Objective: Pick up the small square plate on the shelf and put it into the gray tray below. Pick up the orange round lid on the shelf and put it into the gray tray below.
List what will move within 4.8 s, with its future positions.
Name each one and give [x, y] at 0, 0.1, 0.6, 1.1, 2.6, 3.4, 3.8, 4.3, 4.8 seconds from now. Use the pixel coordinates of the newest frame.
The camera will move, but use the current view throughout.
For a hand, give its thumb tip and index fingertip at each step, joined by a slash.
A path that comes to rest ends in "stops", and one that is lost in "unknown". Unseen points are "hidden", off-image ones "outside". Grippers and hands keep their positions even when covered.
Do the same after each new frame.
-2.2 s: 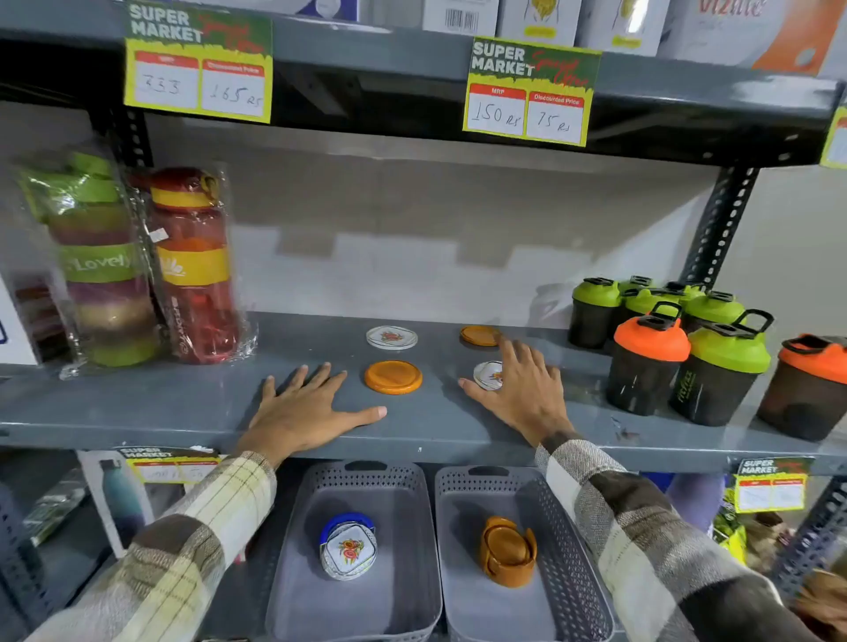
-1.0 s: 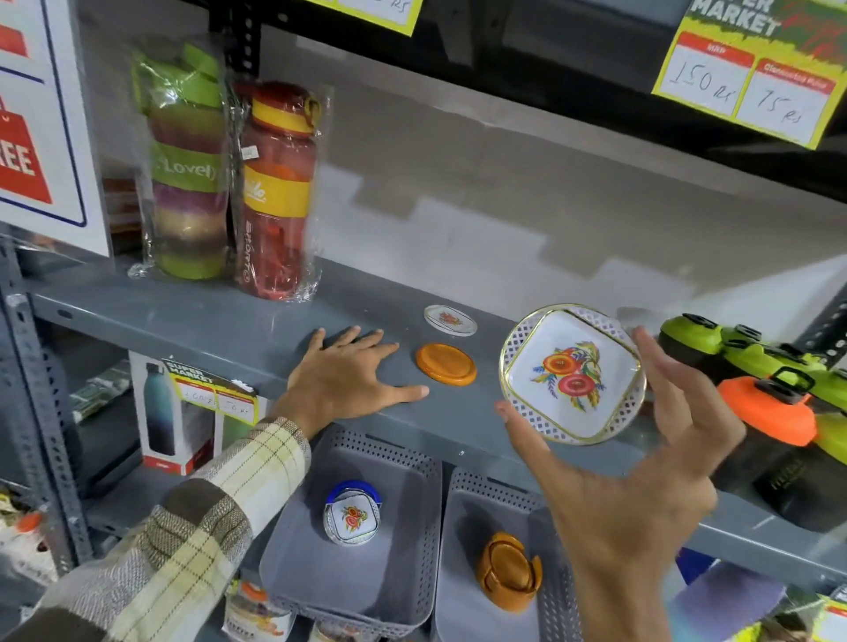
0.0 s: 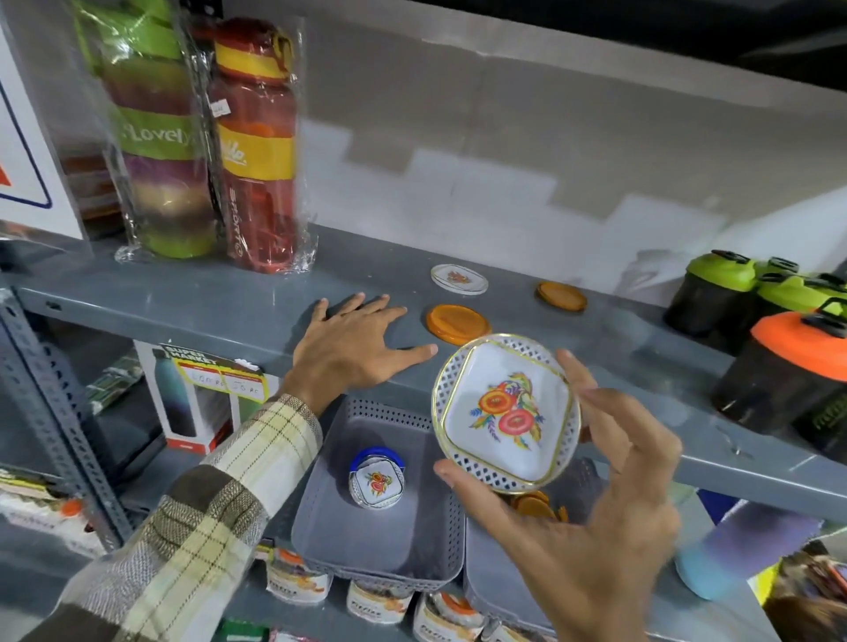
small white floral plate: [506, 413] [484, 438] [398, 487] [383, 489] [377, 472] stops
left hand: [435, 347]/[406, 303] [437, 347]/[407, 303] [428, 337]/[402, 301] [427, 334]/[402, 300] [427, 335]/[401, 301] [426, 338]/[402, 300] [426, 337]/[403, 298] [427, 332]/[404, 294] [428, 327]/[405, 290]
right hand: [431, 486]/[561, 393] [420, 515]/[528, 413] [371, 523]/[413, 467] [360, 512]/[395, 463] [365, 502]/[388, 441] [378, 534]/[406, 438] [471, 463]/[532, 357] [547, 293]/[607, 253] [541, 297]/[596, 269]

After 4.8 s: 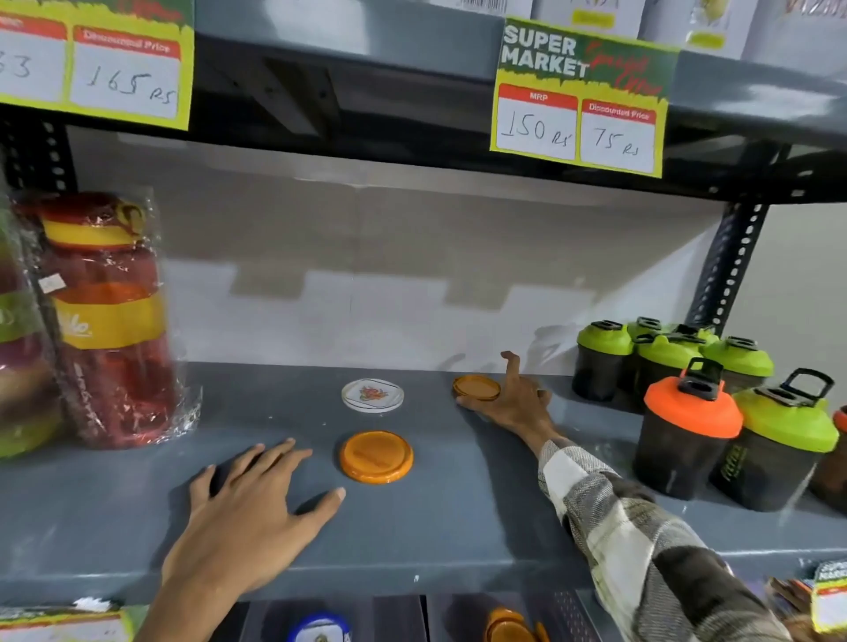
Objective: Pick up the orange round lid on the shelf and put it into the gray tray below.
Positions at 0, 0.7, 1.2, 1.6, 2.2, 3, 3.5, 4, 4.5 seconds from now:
orange round lid: [476, 387] [463, 355] [525, 340] [593, 370] [604, 406] [550, 494] outside outside outside
left hand: [338, 477]/[310, 432] [335, 478]/[309, 436] [333, 481]/[309, 438] [333, 482]/[308, 436] [334, 485]/[308, 439] [335, 489]/[308, 445] [335, 490]/[308, 446] stops
right hand: [458, 397]/[501, 357] [445, 388]/[489, 319] [487, 422]/[604, 283] [524, 481]/[729, 320] [707, 414]/[549, 374] [632, 519]/[573, 493] outside outside outside

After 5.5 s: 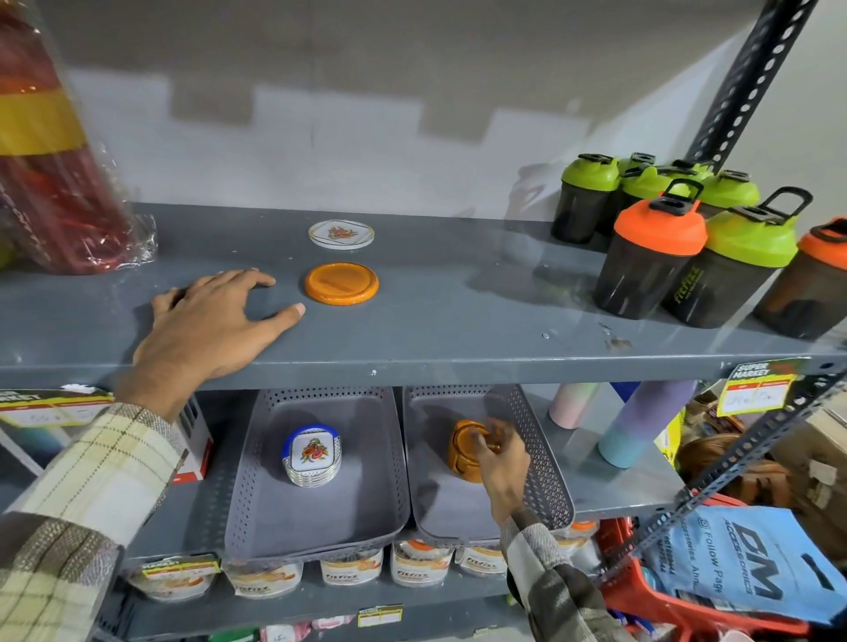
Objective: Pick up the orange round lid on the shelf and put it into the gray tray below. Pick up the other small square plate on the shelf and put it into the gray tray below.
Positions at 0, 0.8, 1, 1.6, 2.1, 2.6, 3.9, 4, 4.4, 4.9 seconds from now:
small white floral plate: [341, 234] [341, 234] [341, 234] [341, 234] [336, 231] [334, 217] [232, 222] [229, 261] [292, 470] [306, 472]
left hand: [301, 303]/[273, 279] [299, 303]/[272, 270] [298, 302]/[271, 268] [298, 298]/[271, 264] [295, 296]/[271, 263] [296, 296]/[272, 266] [269, 312]/[272, 278] [281, 307]/[267, 276] [299, 303]/[272, 271] [299, 301]/[272, 273]
right hand: [472, 428]/[486, 422] [418, 375]/[427, 352] [384, 291]/[403, 272] [328, 231]/[357, 195] [310, 243]/[360, 198] [311, 226]/[360, 172] [206, 318]/[342, 167] [210, 368]/[326, 231] [271, 522]/[341, 441] [285, 508]/[333, 453]

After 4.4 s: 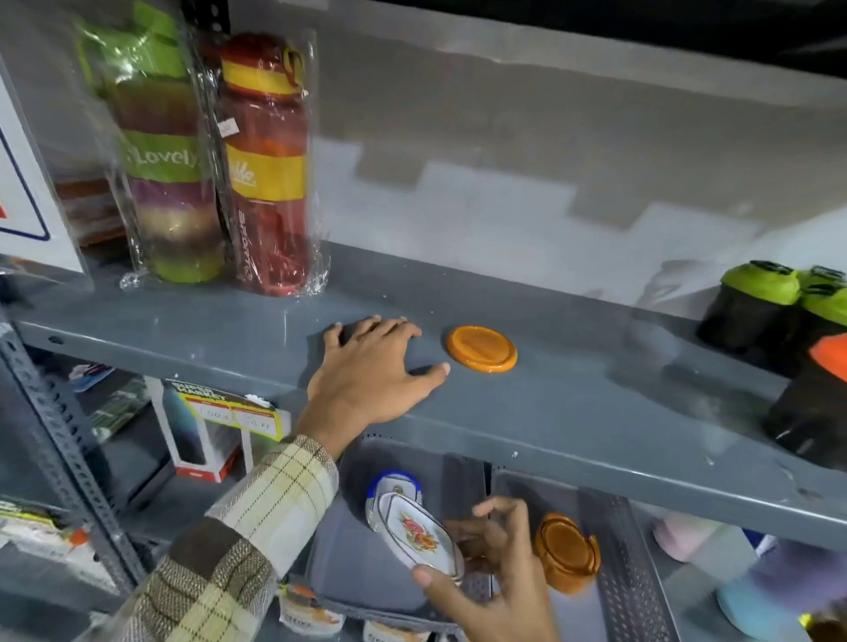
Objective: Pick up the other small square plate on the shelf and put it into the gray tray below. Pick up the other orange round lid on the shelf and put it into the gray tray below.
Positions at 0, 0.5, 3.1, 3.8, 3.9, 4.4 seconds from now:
small white floral plate: [420, 536] [399, 527] [395, 498] stops
right hand: [399, 590]/[466, 517] [374, 561]/[426, 514] [392, 604]/[392, 465] [433, 508]/[471, 377] [445, 400]/[489, 313] [450, 358]/[514, 293]

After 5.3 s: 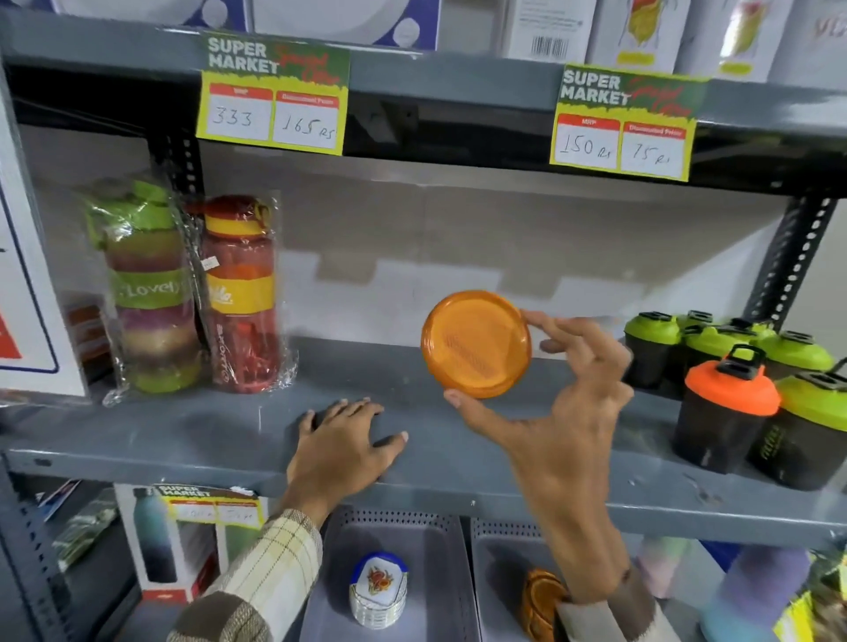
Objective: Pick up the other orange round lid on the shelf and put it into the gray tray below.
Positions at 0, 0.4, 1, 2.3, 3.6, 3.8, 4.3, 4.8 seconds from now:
orange round lid: [476, 344] [490, 373] [525, 444] [562, 606] [555, 589] [549, 586] [547, 587] [510, 575]
left hand: [404, 428]/[382, 399] [405, 430]/[382, 398] [401, 435]/[384, 420] [404, 429]/[382, 407] stops

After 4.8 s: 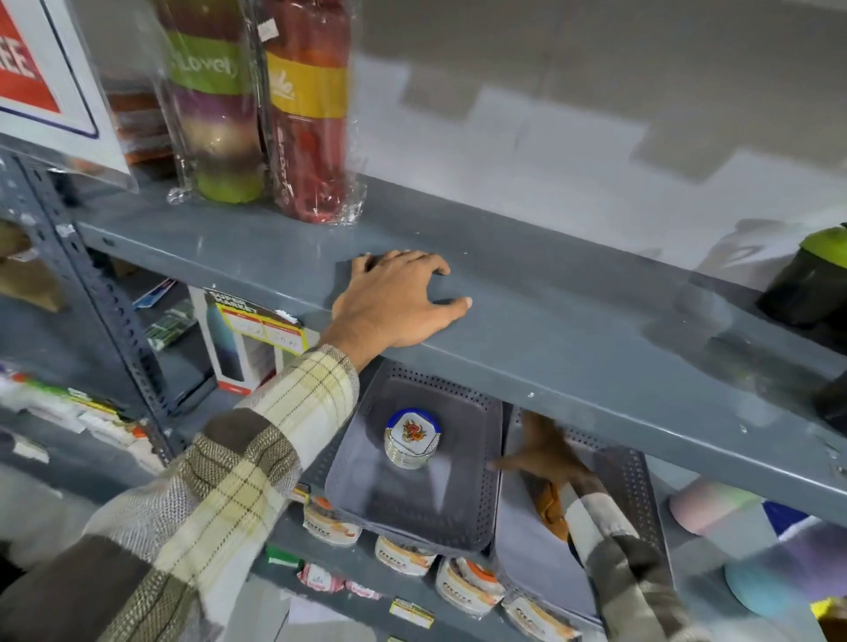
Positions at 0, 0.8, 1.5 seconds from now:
right hand: [484, 474]/[511, 411] [418, 477]/[395, 420] [410, 487]/[400, 406]

